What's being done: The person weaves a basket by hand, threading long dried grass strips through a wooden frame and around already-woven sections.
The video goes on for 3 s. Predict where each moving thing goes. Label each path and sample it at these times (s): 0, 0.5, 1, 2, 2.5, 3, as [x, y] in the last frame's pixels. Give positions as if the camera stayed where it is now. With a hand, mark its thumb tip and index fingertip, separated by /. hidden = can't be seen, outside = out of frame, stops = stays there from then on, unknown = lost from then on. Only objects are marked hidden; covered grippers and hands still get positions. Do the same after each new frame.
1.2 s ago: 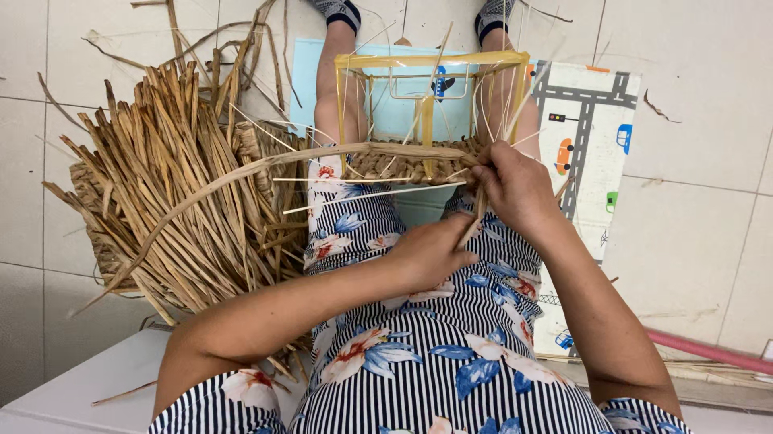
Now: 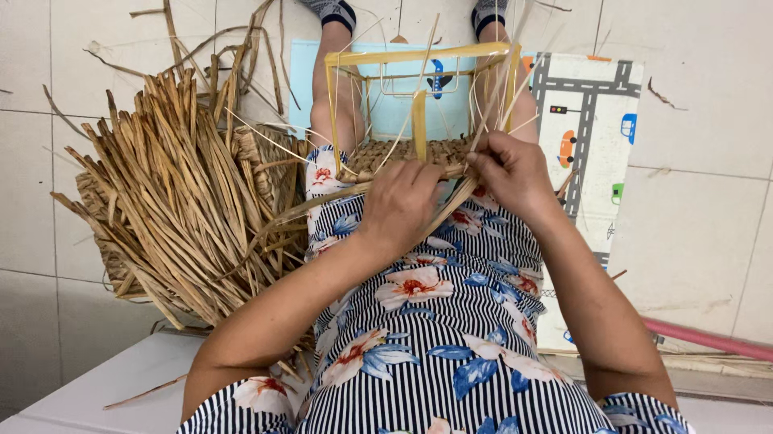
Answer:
long dried grass strip: [312, 205] [315, 177] [362, 122] [287, 192] [296, 203] [244, 204]
long dried grass strip: [442, 213] [246, 205] [316, 204] [323, 186] [307, 239] [239, 220]
left hand: [431, 186]/[438, 172] [408, 171]/[411, 169] [430, 203]/[438, 188] [419, 187]/[422, 168] [428, 220]/[415, 195] [404, 169]/[391, 167]
right hand: [471, 158]/[473, 162] [471, 157]/[475, 157] [446, 174]/[454, 167] [441, 186]/[432, 173] [447, 164]/[450, 161] [442, 161]/[453, 152]

